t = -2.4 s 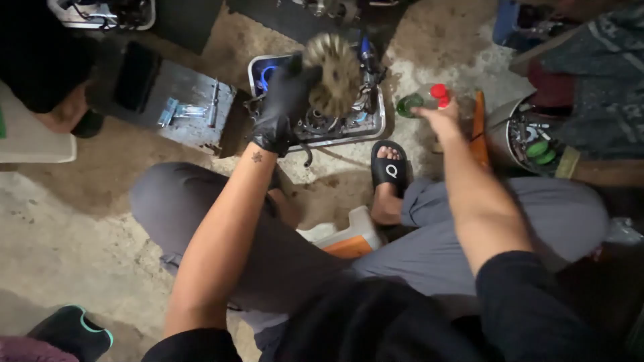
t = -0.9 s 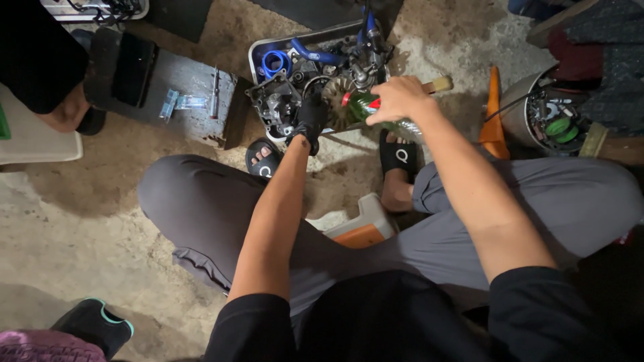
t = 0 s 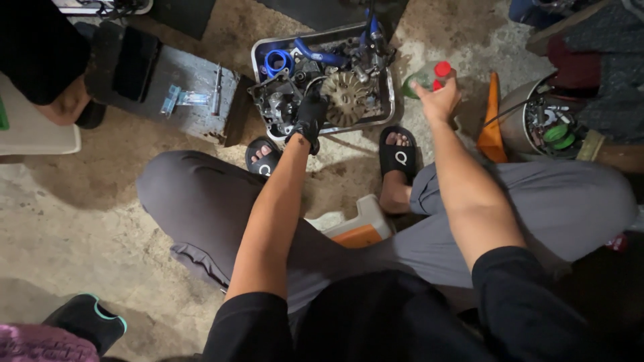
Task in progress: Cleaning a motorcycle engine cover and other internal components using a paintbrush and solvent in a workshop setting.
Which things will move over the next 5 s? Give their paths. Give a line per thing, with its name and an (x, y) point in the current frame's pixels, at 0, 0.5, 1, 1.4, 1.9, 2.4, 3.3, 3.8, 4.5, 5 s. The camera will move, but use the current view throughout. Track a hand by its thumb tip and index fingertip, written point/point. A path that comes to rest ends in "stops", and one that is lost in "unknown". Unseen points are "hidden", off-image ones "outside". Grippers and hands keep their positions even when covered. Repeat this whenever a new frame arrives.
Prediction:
round finned metal flywheel: (345, 99) (349, 93) (373, 72) (315, 3) outside (325, 6) (316, 6) (307, 3) (320, 1) (314, 2)
plastic bottle with red cap: (426, 80) (397, 97) stops
paintbrush with red-tipped handle: (449, 93) (458, 91) (460, 52) outside (382, 6) (383, 16) (400, 42) (414, 21) outside (405, 23)
left hand: (324, 97)/(326, 83) (331, 92)/(329, 82) (355, 51)/(358, 55) outside (276, 6)/outside (290, 13)/outside (278, 17)/outside (264, 6)/outside (272, 5)/outside (275, 22)/(282, 6)
right hand: (413, 81)/(437, 78) (443, 74)/(466, 75) unknown

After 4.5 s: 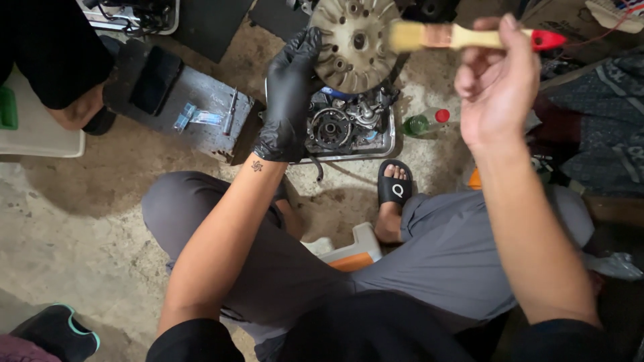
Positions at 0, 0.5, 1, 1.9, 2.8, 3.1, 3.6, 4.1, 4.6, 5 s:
round finned metal flywheel: (356, 41) (351, 42) (360, 46) (356, 46) (362, 50) (370, 65) stops
paintbrush with red-tipped handle: (473, 38) (438, 69) (419, 71) (380, 106) (410, 88) (412, 95) (405, 88) (432, 90) (425, 92) (452, 89)
left hand: (317, 41)/(323, 28) (316, 55)/(321, 42) (322, 49)/(328, 36) (326, 46)/(331, 39) (331, 49)/(335, 41) (342, 64)/(344, 46) (347, 66)/(353, 53) (344, 72)/(351, 55) (347, 67)/(354, 57) (339, 69)/(349, 61)
right hand: (498, 28)/(476, 34) (442, 65)/(429, 65) (418, 81)/(410, 72) (385, 104)/(382, 101) (407, 99)/(403, 87) (407, 91)/(402, 91) (408, 93)/(404, 84) (430, 81)/(423, 83) (429, 83)/(423, 86) (449, 81)/(438, 83)

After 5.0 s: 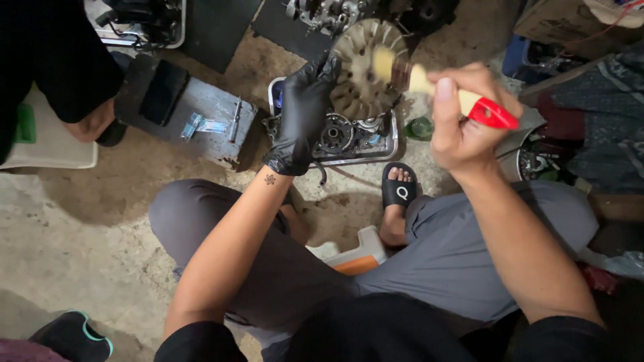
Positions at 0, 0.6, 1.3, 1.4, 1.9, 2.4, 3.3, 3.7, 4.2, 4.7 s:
round finned metal flywheel: (367, 68) (365, 58) (343, 33) (348, 34) (356, 40) (358, 41) (340, 35) (344, 36) (336, 34) (346, 38)
paintbrush with red-tipped handle: (443, 90) (425, 99) (443, 69) (443, 68) (429, 76) (447, 71) (427, 99) (415, 95) (423, 97) (435, 87)
left hand: (336, 75)/(345, 67) (327, 68)/(328, 47) (326, 58)/(320, 35) (326, 55)/(321, 34) (327, 55)/(330, 41) (330, 55)/(331, 37) (313, 57)/(305, 34) (313, 52)/(314, 36) (312, 49)/(300, 30) (312, 48)/(315, 31)
right hand: (439, 83)/(429, 85) (416, 95)/(411, 97) (431, 72)/(433, 60) (431, 70)/(432, 60) (414, 77)/(419, 71) (437, 73)/(435, 67) (416, 94)/(415, 90) (405, 91)/(406, 88) (417, 85)/(416, 96) (425, 84)/(421, 77)

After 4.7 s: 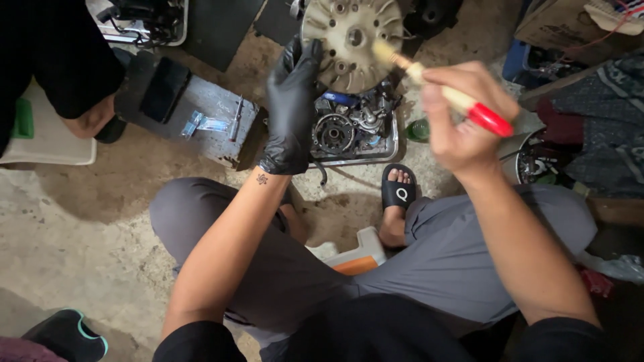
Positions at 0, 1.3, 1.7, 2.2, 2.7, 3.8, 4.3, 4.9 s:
round finned metal flywheel: (352, 39) (349, 28) (350, 29) (348, 31) (377, 39) (375, 44) (367, 42) (368, 43)
paintbrush with red-tipped handle: (441, 88) (448, 105) (431, 100) (423, 117) (431, 80) (480, 73) (460, 64) (443, 97)
left hand: (318, 48)/(321, 32) (332, 52)/(330, 38) (333, 53)/(332, 41) (332, 54)/(331, 44) (351, 66)/(351, 52) (356, 69)/(358, 50) (348, 62)/(352, 44) (352, 66)/(358, 59)
right hand: (430, 86)/(427, 79) (434, 94)/(427, 96) (421, 98)/(415, 91) (412, 102)/(405, 111) (432, 92)/(431, 76) (483, 75)/(468, 59) (447, 78)/(442, 51) (435, 81)/(424, 72)

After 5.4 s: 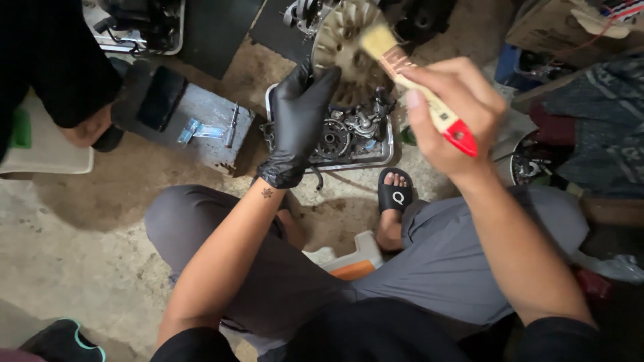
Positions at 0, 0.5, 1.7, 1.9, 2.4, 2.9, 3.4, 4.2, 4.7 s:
round finned metal flywheel: (352, 54) (345, 53) (346, 57) (339, 70) (327, 68) (335, 76) (339, 81) (339, 84) (341, 88)
paintbrush with red-tipped handle: (420, 92) (399, 96) (428, 94) (427, 95) (445, 67) (432, 92) (449, 90) (489, 84) (445, 96)
left hand: (339, 71)/(337, 82) (331, 64)/(337, 61) (311, 62)/(316, 43) (298, 55)/(311, 40) (289, 48)/(288, 26) (301, 58)/(305, 35) (307, 58)/(312, 38) (310, 53)/(317, 37) (309, 54)/(312, 36)
right hand: (412, 93)/(405, 78) (390, 99)/(385, 87) (426, 87)/(420, 79) (422, 84)/(418, 81) (435, 76)/(435, 58) (416, 96)/(414, 83) (426, 78)/(432, 81) (466, 66)/(474, 79) (419, 80)/(431, 80)

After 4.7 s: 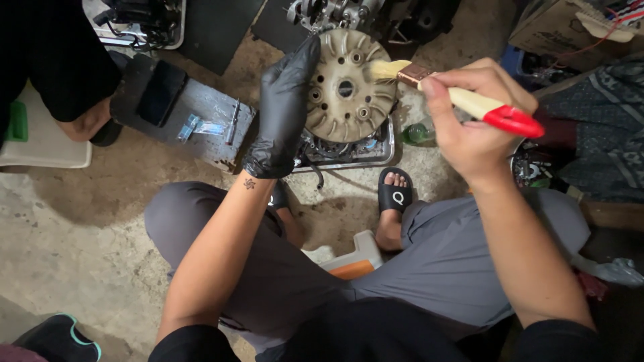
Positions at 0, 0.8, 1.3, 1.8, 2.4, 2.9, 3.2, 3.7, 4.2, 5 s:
round finned metal flywheel: (346, 86) (344, 85) (344, 85) (340, 80) (339, 79) (336, 76) (334, 77) (339, 78) (353, 79) (368, 76)
paintbrush with red-tipped handle: (453, 97) (431, 105) (411, 111) (452, 105) (419, 107) (414, 121) (430, 108) (421, 117) (420, 128) (423, 122)
left hand: (314, 51)/(317, 33) (312, 47)/(315, 34) (310, 67)/(315, 41) (304, 53)/(309, 35) (302, 52)/(306, 35) (293, 49)/(298, 35) (293, 59)/(296, 37) (294, 69)/(305, 39) (316, 58)/(330, 47) (348, 81)/(355, 64)
right hand: (427, 79)/(439, 79) (408, 88)/(423, 87) (388, 97)/(405, 96) (430, 86)/(437, 92) (399, 91)/(413, 90) (399, 107)/(412, 99) (411, 93)/(425, 88) (403, 103)/(417, 94) (405, 101)/(410, 106) (407, 103)/(406, 102)

